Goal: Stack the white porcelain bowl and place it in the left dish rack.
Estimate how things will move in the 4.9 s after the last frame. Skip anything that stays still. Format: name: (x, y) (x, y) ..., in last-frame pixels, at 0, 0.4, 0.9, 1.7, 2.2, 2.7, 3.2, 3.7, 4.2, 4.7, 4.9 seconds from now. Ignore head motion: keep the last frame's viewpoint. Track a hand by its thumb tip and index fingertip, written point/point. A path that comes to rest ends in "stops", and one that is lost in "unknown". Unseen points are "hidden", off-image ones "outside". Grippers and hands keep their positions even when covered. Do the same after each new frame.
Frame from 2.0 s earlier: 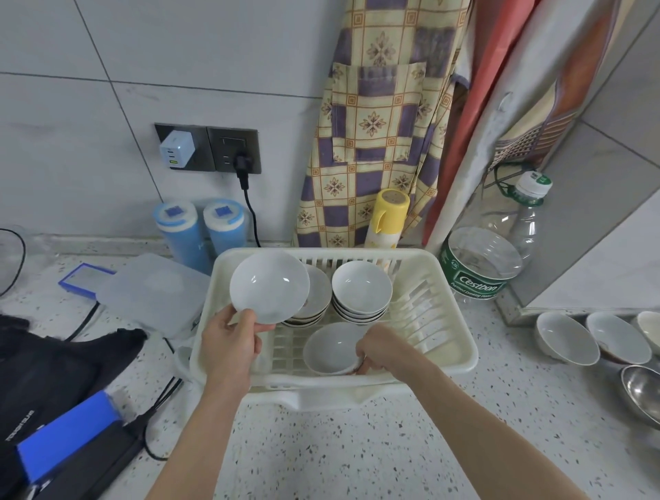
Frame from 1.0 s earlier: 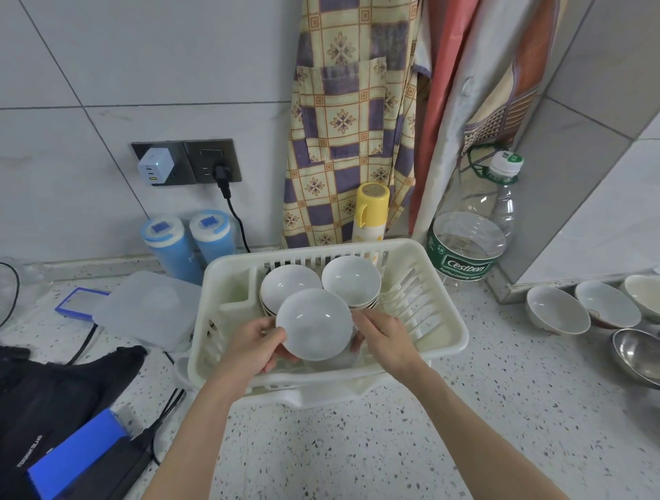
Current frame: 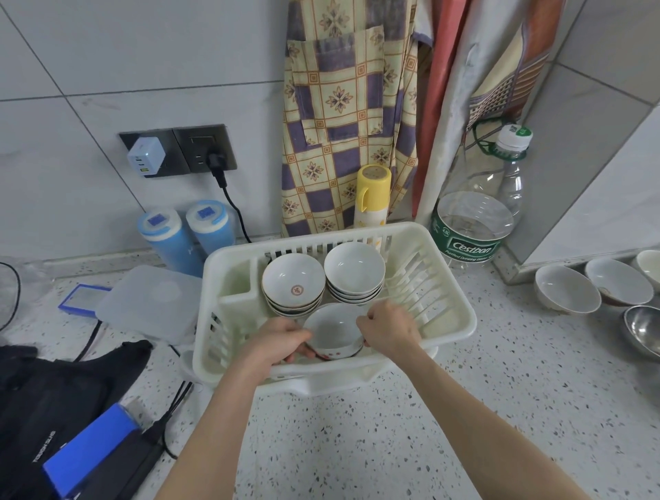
white porcelain bowl: hidden hidden hidden outside outside outside outside outside (589, 316) (404, 289) (337, 292)
white porcelain bowl: hidden hidden hidden hidden outside outside outside outside outside (577, 298) (502, 286)
left hand: (310, 333)/(312, 335) (314, 347)/(313, 333) (312, 349)/(303, 329) (304, 338)/(296, 329) (313, 330)/(320, 314) (634, 379)/(635, 376) outside outside (638, 355)/(637, 345) (426, 330)/(430, 321) (349, 332)/(351, 318)
right hand: (370, 326)/(373, 335) (374, 328)/(372, 333) (364, 324)/(367, 326) (360, 312)/(372, 323) (465, 328)/(450, 319) outside outside outside outside (594, 330)/(583, 323) (525, 315)/(512, 312)

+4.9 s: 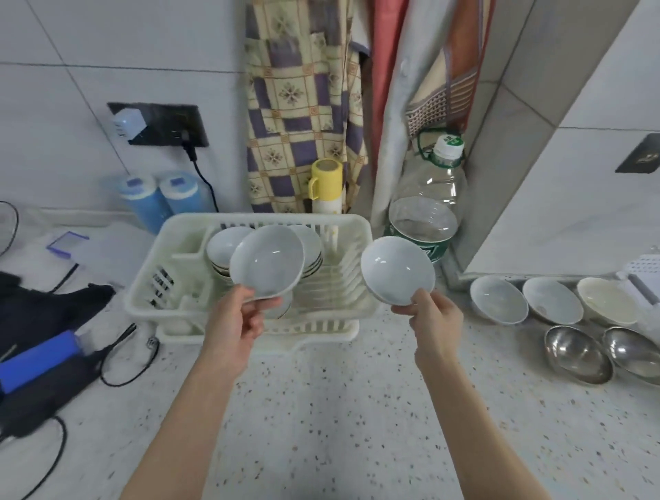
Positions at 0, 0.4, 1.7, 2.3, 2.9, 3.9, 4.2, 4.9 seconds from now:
white porcelain bowl: (267, 262) (198, 248) (232, 256) (260, 280) (265, 291) stops
white porcelain bowl: (397, 271) (287, 269) (260, 294) (259, 311) hidden hidden hidden hidden
left hand: (254, 290)/(262, 280) (185, 274)/(191, 266) (207, 275)/(218, 277) (227, 289)/(237, 290) (236, 291)/(237, 285) (231, 294)/(234, 300) (231, 293)/(228, 298) (225, 275)/(223, 279)
right hand: (415, 301)/(406, 297) (316, 279)/(306, 273) (287, 295)/(290, 307) (281, 277)/(273, 274) (294, 293)/(287, 307) (288, 298)/(292, 312) (283, 299)/(288, 316) (303, 279)/(303, 297)

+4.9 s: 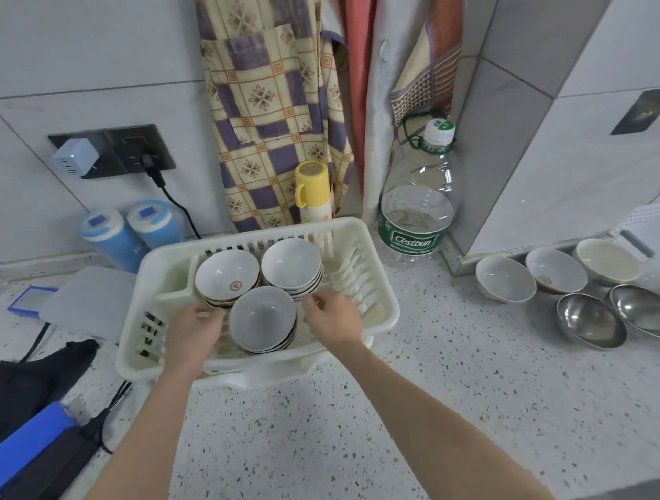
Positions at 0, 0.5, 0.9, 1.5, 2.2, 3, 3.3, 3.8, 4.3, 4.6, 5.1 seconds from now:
off-white porcelain bowl: (505, 279) (505, 279) (505, 279) (503, 279) (494, 277) (374, 275) (270, 287) (249, 290) (248, 283) (241, 280) (247, 284)
white bowl with red stamp: (556, 270) (556, 270) (556, 270) (556, 269) (556, 263) (456, 269) (365, 284) (335, 301) (328, 311) stops
left hand: (220, 310)/(220, 313) (352, 318)/(365, 314) (496, 304)/(496, 306) (498, 301)/(502, 298) (488, 304)/(491, 298) (365, 310)/(372, 303) (261, 322)/(270, 315) (234, 322)/(246, 322) (236, 315)/(244, 315) stops
right hand: (308, 299)/(311, 318) (452, 298)/(437, 300) (599, 276)/(585, 276) (590, 278)/(587, 288) (589, 278)/(589, 278) (491, 282)/(493, 291) (404, 280)/(404, 292) (365, 289)/(374, 295) (360, 305)/(360, 303) (361, 309)/(361, 304) (362, 306)/(361, 315)

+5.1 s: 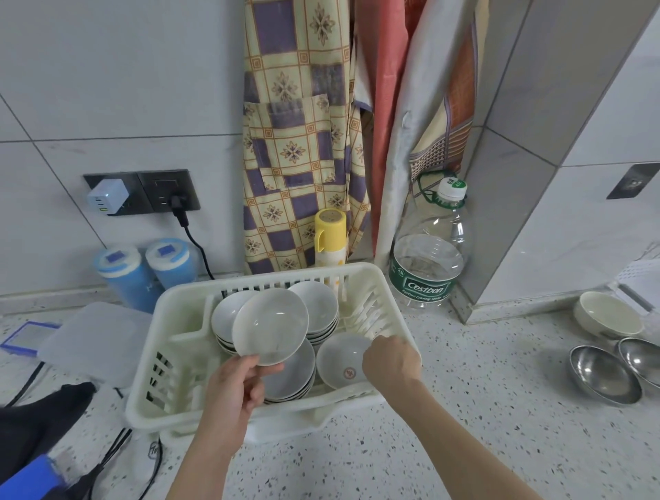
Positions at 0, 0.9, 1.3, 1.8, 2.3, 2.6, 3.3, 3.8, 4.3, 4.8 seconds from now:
off-white porcelain bowl: (270, 327) (273, 327) (277, 328) (347, 338) (351, 341) (351, 346) (350, 354) stops
white bowl with red stamp: (345, 361) (343, 361) (346, 361) (349, 369) (352, 376) hidden hidden hidden hidden hidden
left hand: (257, 355)/(264, 359) (261, 356)/(270, 356) (262, 356)/(271, 357) (317, 355)/(330, 356) (333, 356)/(324, 339) (334, 366)/(337, 349) (329, 382)/(335, 394) (330, 383)/(331, 393) (337, 382)/(346, 382) (369, 377)/(380, 381)
right hand: (382, 352)/(380, 363) (370, 363)/(372, 348) (367, 339)/(380, 353) (376, 325)/(371, 340) (388, 341)/(395, 350) (388, 344)/(395, 351) (388, 349)/(390, 357) (385, 353)/(381, 349) (372, 339)/(380, 359) (426, 347)/(416, 358)

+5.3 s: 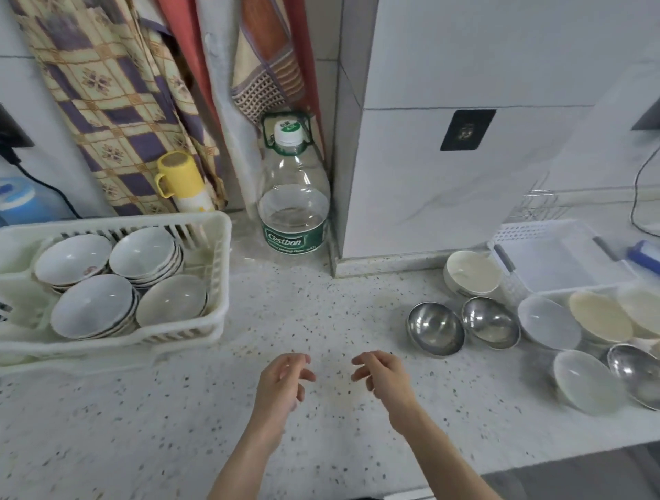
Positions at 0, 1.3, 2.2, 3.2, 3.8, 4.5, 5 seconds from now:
greenish-white porcelain bowl: (588, 381) (639, 383) (581, 366) (351, 378) (269, 334) (75, 287) (22, 271)
bluish-white porcelain bowl: (549, 323) (549, 323) (542, 323) (497, 351) (383, 306) (249, 265) (171, 283)
left hand: (301, 356)/(311, 360) (575, 392)/(549, 378) (509, 387)/(511, 376) (320, 395)/(329, 386) (251, 358)/(265, 351) (86, 315)/(107, 318) (37, 298)/(51, 297)
right hand: (362, 356)/(350, 364) (629, 344)/(616, 338) (569, 345)/(557, 350) (505, 389)/(496, 385) (399, 332)/(393, 329) (271, 288)/(261, 289) (196, 283)/(199, 279)

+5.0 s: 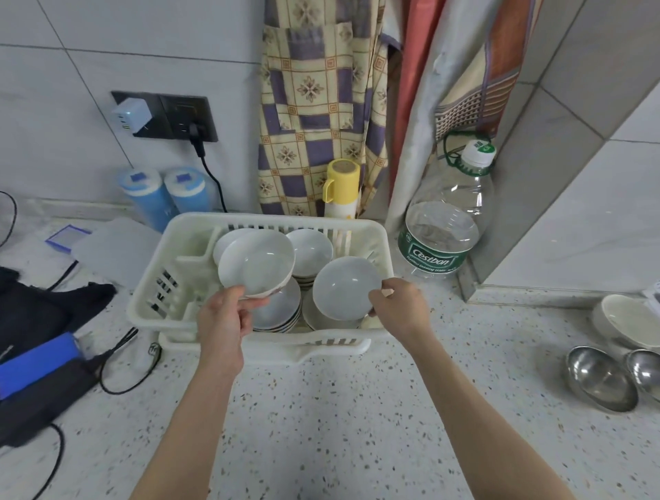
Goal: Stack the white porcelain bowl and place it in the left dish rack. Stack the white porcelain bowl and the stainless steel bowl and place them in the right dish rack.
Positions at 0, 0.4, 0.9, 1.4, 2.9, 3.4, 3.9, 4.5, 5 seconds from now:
greenish-white porcelain bowl: (257, 263) (262, 259) (274, 263) (314, 279) (332, 299) (333, 300) (336, 299) (336, 299) hidden
bluish-white porcelain bowl: (346, 289) (341, 298) (337, 302) (344, 312) hidden hidden hidden hidden hidden
left hand: (243, 288)/(250, 288) (249, 282)/(254, 283) (258, 287)/(265, 288) (291, 294)/(297, 295) (306, 306)/(313, 288) (309, 302)/(302, 286) (353, 314)/(359, 305) (592, 394)/(596, 398) outside
right hand: (375, 293)/(371, 288) (374, 296)/(371, 305) (376, 296)/(377, 307) (374, 287)/(376, 308) (371, 298)/(371, 304) (359, 293)/(372, 298) (405, 330)/(393, 313) outside/(652, 387) outside

